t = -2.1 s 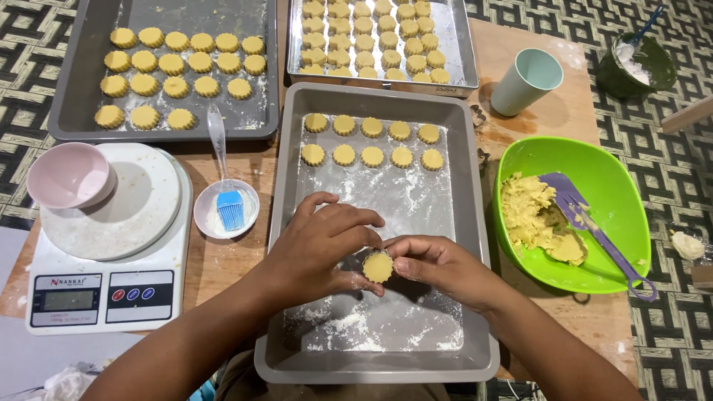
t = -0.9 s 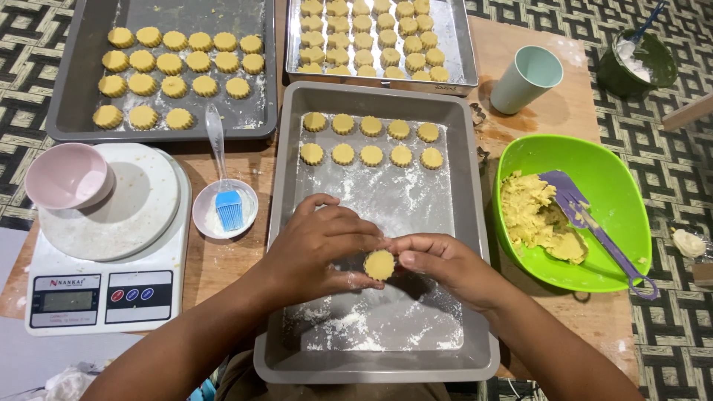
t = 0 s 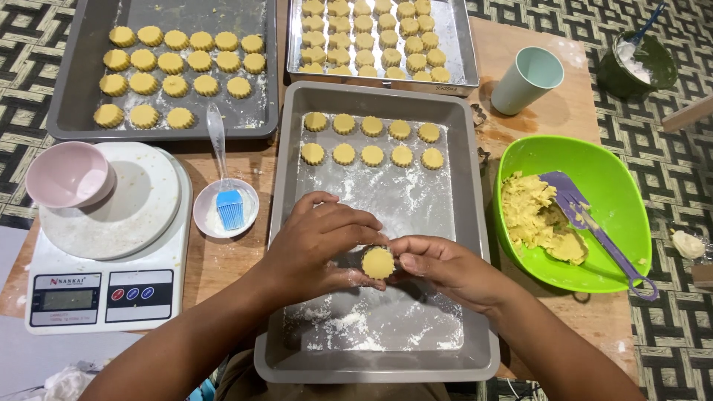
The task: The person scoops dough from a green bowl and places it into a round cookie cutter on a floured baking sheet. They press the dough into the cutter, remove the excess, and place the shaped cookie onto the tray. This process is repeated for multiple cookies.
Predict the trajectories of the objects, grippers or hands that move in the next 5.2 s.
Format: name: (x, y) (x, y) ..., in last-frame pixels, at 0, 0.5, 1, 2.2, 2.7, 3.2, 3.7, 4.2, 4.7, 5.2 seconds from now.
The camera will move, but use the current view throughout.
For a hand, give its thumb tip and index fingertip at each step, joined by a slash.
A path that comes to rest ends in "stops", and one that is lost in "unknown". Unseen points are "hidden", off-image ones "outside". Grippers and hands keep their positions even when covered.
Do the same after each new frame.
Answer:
fluted metal cookie cutter: (378, 261) (378, 265) (385, 273) (380, 266) hidden hidden hidden (260, 306) (264, 322) (261, 322)
round fluted yellow cookie: (378, 263) (378, 267) (385, 277) (383, 273) (384, 258) (388, 262) (383, 254) (365, 268) (366, 282) (342, 288)
left hand: (379, 285)/(379, 242) (381, 295)/(378, 247) (382, 306)/(388, 258) (372, 271)/(382, 252) (377, 242)/(383, 239) (388, 262)/(385, 249) (349, 241)/(371, 231) (285, 320)/(249, 280) (288, 333)/(252, 304) (287, 338)/(249, 303)
right hand: (407, 263)/(384, 264) (398, 269)/(395, 274) (402, 274)/(405, 279) (405, 272)/(383, 271) (410, 245)/(375, 239) (407, 246)/(373, 238) (405, 260)/(382, 233) (378, 273)/(366, 247) (369, 306)/(365, 275) (352, 298)/(341, 278)

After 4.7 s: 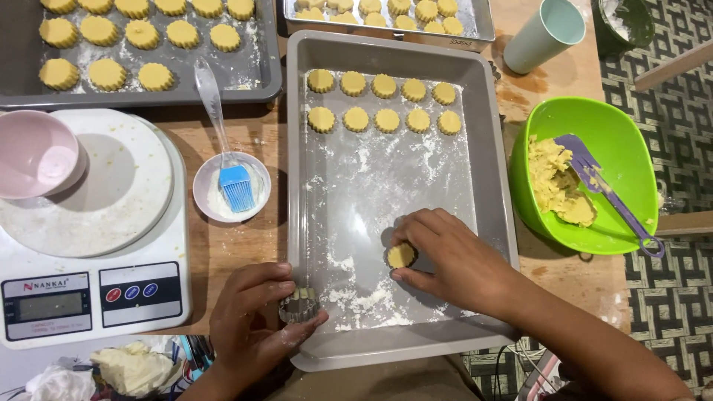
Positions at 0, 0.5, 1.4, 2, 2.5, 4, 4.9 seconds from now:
fluted metal cookie cutter: (299, 305) (296, 306) (294, 310) (291, 310) (292, 309) (367, 265) (389, 231)
round fluted yellow cookie: (401, 255) (382, 264) (322, 161) (319, 156) stops
left hand: (324, 314)/(286, 289) (324, 319)/(283, 287) (325, 319)/(285, 292) (322, 320)/(281, 294) (320, 319)/(281, 292) (367, 307)/(355, 255) (290, 291)/(283, 270)
right hand: (397, 278)/(393, 247) (383, 272)/(368, 251) (327, 182)/(331, 140) (320, 169)/(327, 147) (320, 172)/(328, 148) (382, 267)/(371, 258) (419, 210)/(410, 208)

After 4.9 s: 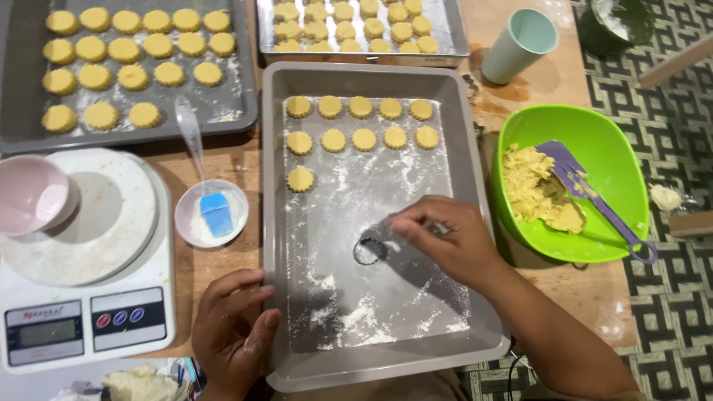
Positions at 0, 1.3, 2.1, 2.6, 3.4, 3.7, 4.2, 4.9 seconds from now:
right hand: (396, 226)/(389, 225) (510, 184)/(510, 185) (545, 166)/(531, 148) (528, 205)/(503, 175) (566, 159)/(556, 144) (540, 179)/(539, 143) (566, 156)/(556, 137) (565, 197)/(512, 158)

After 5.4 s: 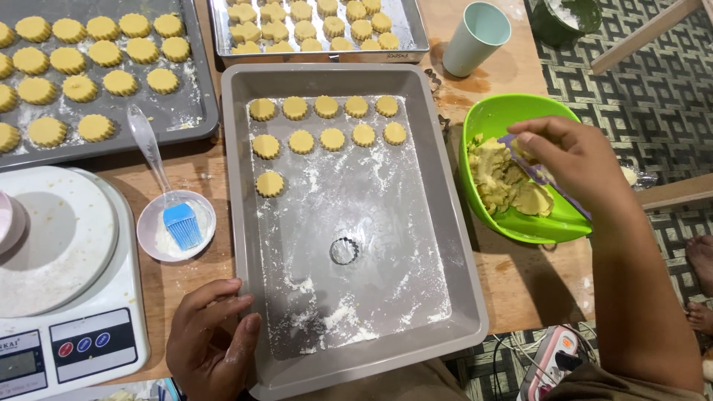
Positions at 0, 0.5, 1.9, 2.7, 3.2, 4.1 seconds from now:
small lump of yellow dough: (521, 148) (521, 150) (535, 155) (535, 154) (543, 166) (549, 155)
left hand: (253, 312)/(245, 300) (254, 312)/(246, 299) (356, 258)/(356, 209) (355, 263)/(356, 213) stops
right hand: (524, 140)/(511, 132) (527, 137)/(515, 129) (556, 145)/(540, 120) (548, 150)/(537, 132) (545, 150)/(548, 122) (554, 146)/(543, 127)

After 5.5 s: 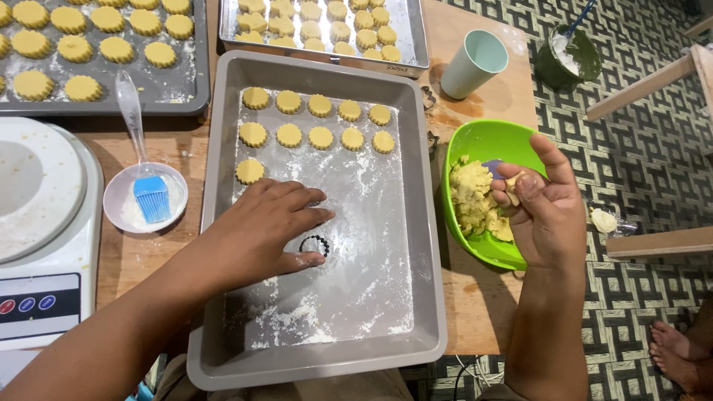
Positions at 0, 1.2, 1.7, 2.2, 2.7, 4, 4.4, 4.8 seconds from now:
small lump of yellow dough: (515, 187) (513, 188) (512, 183) (512, 167) (516, 176) (515, 189) (528, 181) (518, 177)
right hand: (520, 179)/(533, 140) (519, 182)/(523, 145) (530, 173)/(537, 133) (514, 187)/(527, 135) (512, 186)/(517, 154) (529, 178)/(533, 146) (514, 184)/(523, 147) (533, 177)/(527, 144)

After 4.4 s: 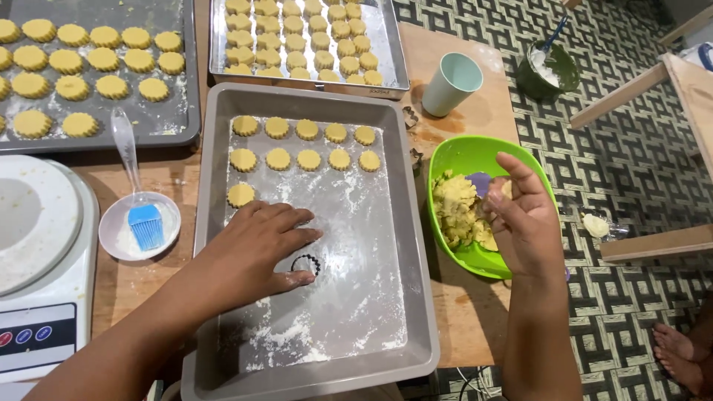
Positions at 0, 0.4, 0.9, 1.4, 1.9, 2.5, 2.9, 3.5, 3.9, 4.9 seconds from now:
small lump of yellow dough: (507, 190) (498, 187) (477, 188) (306, 264) (299, 263) (306, 258) (302, 261) (304, 255) (305, 251) (300, 250)
left hand: (310, 280)/(318, 235) (315, 273)/(319, 233) (312, 295)/(308, 247) (299, 287)/(290, 250) (301, 286)/(295, 250) (299, 278)/(293, 251) (298, 278)/(300, 246) (299, 273)/(289, 251) (297, 267)/(297, 246) (296, 267)/(300, 242)
right hand: (494, 194)/(501, 159) (511, 187)/(504, 155) (483, 191)/(500, 149) (309, 276)/(292, 247) (303, 274)/(289, 258) (311, 275)/(300, 249) (307, 263)/(305, 259) (312, 257)/(317, 248) (319, 250)/(324, 247) (330, 259)/(314, 257)

